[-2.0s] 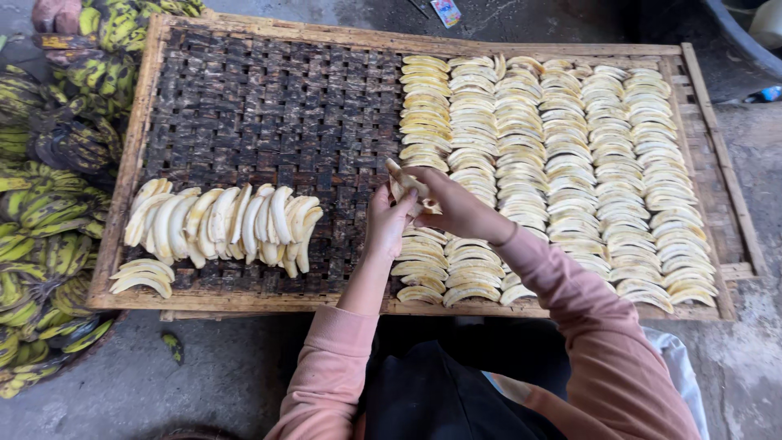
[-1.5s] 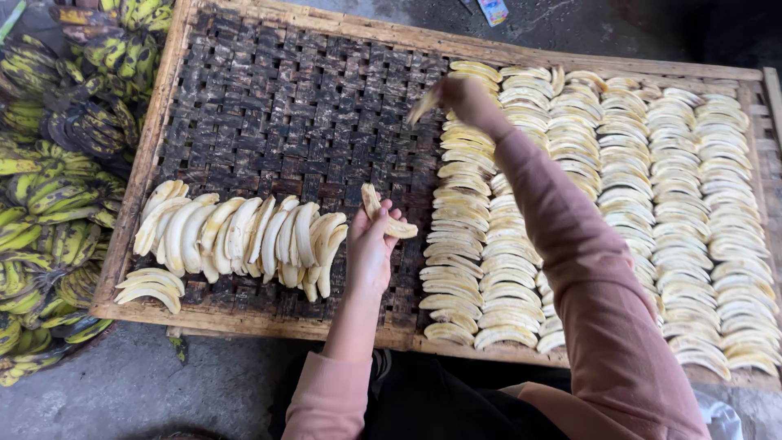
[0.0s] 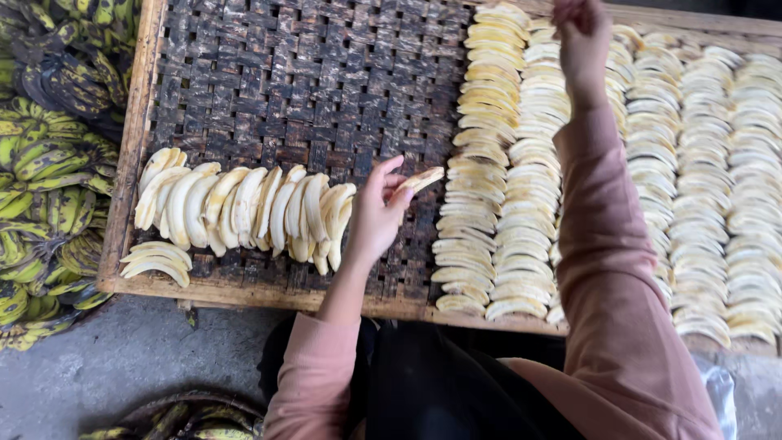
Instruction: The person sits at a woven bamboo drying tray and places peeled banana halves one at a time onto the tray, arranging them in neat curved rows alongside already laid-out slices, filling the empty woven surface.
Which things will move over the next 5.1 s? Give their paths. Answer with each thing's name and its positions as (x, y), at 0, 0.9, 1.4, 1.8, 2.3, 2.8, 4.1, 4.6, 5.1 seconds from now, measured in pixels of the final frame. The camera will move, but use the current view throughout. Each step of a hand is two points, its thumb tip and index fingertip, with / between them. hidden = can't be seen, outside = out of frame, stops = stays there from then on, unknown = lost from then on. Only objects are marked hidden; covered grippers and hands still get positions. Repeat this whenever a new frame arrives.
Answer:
peeled banana half: (422, 180) (421, 296) (413, 291) (403, 295) stops
handful of peeled banana halves: (330, 213) (330, 213) (330, 213) (330, 213) (330, 213) (330, 190) (382, 233) (367, 276) (375, 269)
left hand: (411, 191)/(401, 160) (417, 230)/(417, 222) (409, 244)/(409, 237) (380, 236)/(385, 221) (385, 234)/(377, 222) (336, 149)/(321, 131) (399, 187)/(402, 173) (393, 269)/(374, 234) (388, 270)/(372, 238)
right hand: (555, 7)/outside (475, 235)/(475, 213) (450, 238)/(448, 219) (440, 264)/(425, 253) (405, 260)/(405, 243) (414, 247)/(406, 224) (403, 182)/(393, 171) (408, 218)/(411, 208) (413, 237)/(411, 230)

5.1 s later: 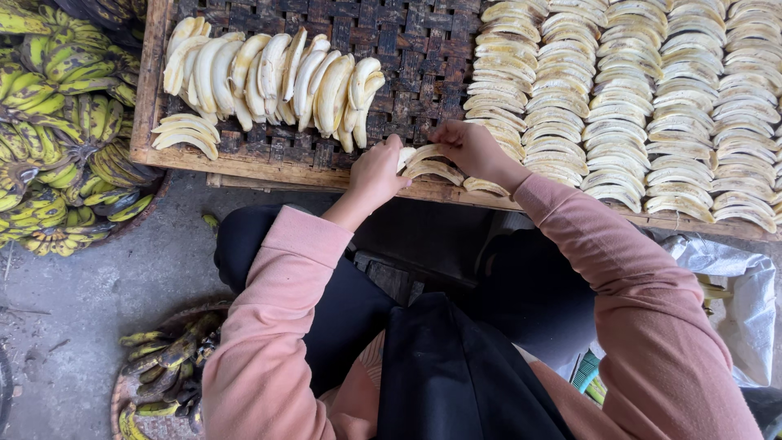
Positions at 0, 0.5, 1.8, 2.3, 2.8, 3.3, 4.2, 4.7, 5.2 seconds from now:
handful of peeled banana halves: (402, 158) (405, 135) (390, 105) (393, 112) (410, 121) (406, 116) (378, 95) (365, 119) hidden
peeled banana half: hidden hidden (426, 128) (421, 147) (437, 146) stops
peeled banana half: hidden hidden hidden hidden hidden hidden (441, 76) (421, 122) (433, 133)
left hand: (412, 182)/(396, 150) (407, 104)/(410, 108) (385, 66)/(389, 61) (389, 71)/(395, 65) (418, 82)/(415, 96) (415, 92)/(417, 96) (383, 97)/(382, 90) (367, 79)/(375, 74) (396, 86)/(404, 77)
right hand: (437, 149)/(435, 141) (433, 126)/(424, 115) (422, 134)/(426, 120) (429, 145)/(429, 138) (421, 122)/(415, 102) (415, 131)/(414, 99) (444, 87)/(440, 87) (431, 126)/(426, 123) (425, 121)/(424, 112)

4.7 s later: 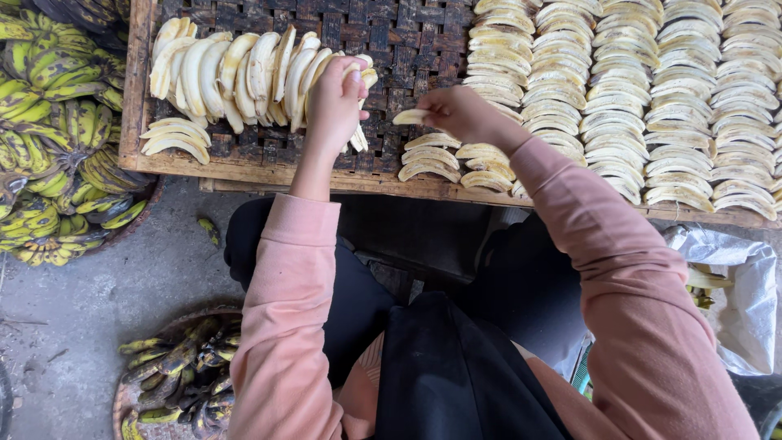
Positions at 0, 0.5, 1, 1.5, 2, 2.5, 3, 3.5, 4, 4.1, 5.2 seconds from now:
peeled banana half: (415, 117) (427, 128) (427, 128) (427, 128) (427, 128) (427, 128) (427, 128) (427, 128) hidden hidden hidden
peeled banana half: hidden (394, 122) (417, 100) (421, 115) (424, 114) (424, 114) (424, 114) (424, 114) (424, 114) (424, 114) hidden
handful of peeled banana halves: hidden hidden hidden (355, 80) (367, 80) (343, 46) (396, 67) (353, 49) (359, 46) (347, 43) (382, 60)
peeled banana half: hidden hidden hidden hidden hidden hidden hidden (417, 95) (433, 107) stops
left hand: (358, 74)/(367, 69) (388, 80)/(397, 72) (418, 85)/(405, 65) (411, 139)/(397, 115) (380, 85)/(381, 49) (346, 39)/(344, 30) (424, 79)/(396, 41) (378, 46)/(344, 25) (381, 46)/(352, 24) (370, 47)/(343, 27) (387, 51)/(375, 31)
right hand: (426, 121)/(421, 117) (420, 115)/(418, 106) (418, 95)/(418, 91) (434, 107)/(433, 102) (432, 102)/(433, 96) (402, 70)/(398, 55) (408, 53)/(409, 42) (431, 91)/(424, 85) (546, 50)/(540, 35) outside (418, 84)/(412, 71)

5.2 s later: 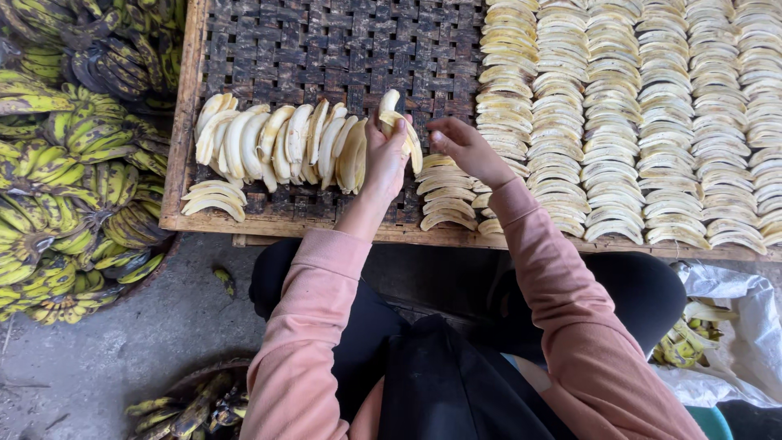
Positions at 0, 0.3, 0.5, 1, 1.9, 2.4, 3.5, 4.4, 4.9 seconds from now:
handful of peeled banana halves: (396, 122) (386, 114) (374, 114) (397, 121) hidden hidden hidden hidden hidden
peeled banana half: hidden (419, 118) (433, 145) (441, 151) (441, 151) (441, 151) hidden hidden hidden
peeled banana half: hidden hidden hidden hidden (402, 115) (435, 119) (424, 120) stops
handful of peeled banana halves: hidden hidden hidden hidden hidden hidden (341, 108) (362, 93) (372, 104)
left hand: (402, 116)/(390, 99) (392, 107)/(389, 99) (363, 103)/(367, 84) (403, 115)/(394, 107) (400, 124)/(398, 110) (312, 90)/(303, 74) (336, 134)/(310, 113) (357, 100)/(350, 109) (382, 96)/(381, 94)
right hand: (430, 143)/(424, 132) (423, 124)/(417, 121) (433, 136)/(429, 133) (423, 133)/(419, 122) (435, 128)/(439, 126) (438, 106)/(432, 103) (352, 99)/(341, 81) (373, 95)/(367, 81) (378, 87)/(376, 79)

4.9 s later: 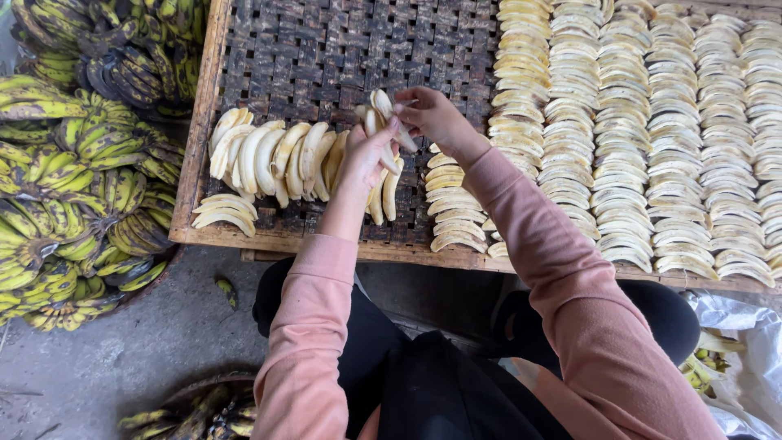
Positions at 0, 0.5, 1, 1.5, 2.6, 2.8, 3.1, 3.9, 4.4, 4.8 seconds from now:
handful of peeled banana halves: (385, 122) (388, 132) (387, 137) (393, 146) (371, 128) (377, 129) (380, 134) hidden hidden hidden
peeled banana half: hidden (429, 95) (452, 125) (459, 133) (459, 133) hidden hidden hidden hidden hidden
peeled banana half: hidden hidden hidden (420, 141) (459, 115) (459, 115) (459, 115) (459, 115) hidden hidden
peeled banana half: hidden hidden hidden hidden (405, 134) (420, 106) (454, 103) (464, 104) stops
left hand: (395, 115)/(394, 113) (392, 112)/(396, 111) (388, 120)/(391, 120) (410, 127)/(408, 128) (389, 127)/(380, 115) (381, 125)/(373, 116) (393, 126)/(386, 121) (353, 112)/(336, 94) (323, 109)/(314, 96) (324, 119)/(317, 105)
right hand: (392, 107)/(389, 98) (433, 100)/(423, 96) (453, 119)/(454, 112) (415, 114)/(416, 105) (397, 155)/(391, 109) (416, 108)/(407, 100) (442, 90)/(436, 86) (455, 76)/(452, 69) (359, 191)/(346, 141) (382, 199)/(367, 159)

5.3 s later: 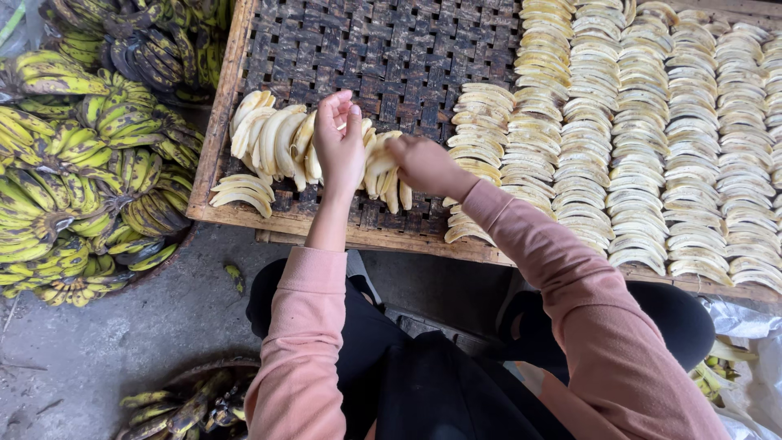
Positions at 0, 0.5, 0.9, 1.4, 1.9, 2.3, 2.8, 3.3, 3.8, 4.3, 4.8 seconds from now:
handful of peeled banana halves: (384, 156) (405, 112) (381, 133) (378, 135) (384, 134) (393, 123) hidden hidden hidden hidden hidden
peeled banana half: hidden hidden (444, 73) (486, 89) (506, 91) (500, 70) (500, 70) (500, 70) (500, 70) hidden hidden
peeled banana half: hidden hidden hidden hidden hidden hidden (442, 56) (481, 66) (488, 71) stops
peeled banana half: hidden hidden hidden hidden hidden hidden (375, 129) (379, 123) (395, 121) (482, 62) (490, 59)
left hand: (356, 107)/(348, 95) (407, 132)/(409, 133) (398, 121)/(390, 127) (395, 137)/(385, 134) (399, 136)/(388, 134) (401, 132)/(396, 122) (374, 128)/(382, 122) (385, 129)/(386, 118) (396, 135)/(391, 123) (365, 153)/(359, 138) (358, 174)/(349, 161)
right hand: (403, 160)/(389, 143) (413, 116)/(404, 103) (447, 69)/(442, 70) (493, 61)/(500, 58) (447, 74)/(443, 67) (410, 108)/(403, 105) (434, 59)/(439, 49) (477, 57)/(478, 48) (405, 122)/(391, 108) (486, 47)/(480, 42) (399, 194)/(384, 184)

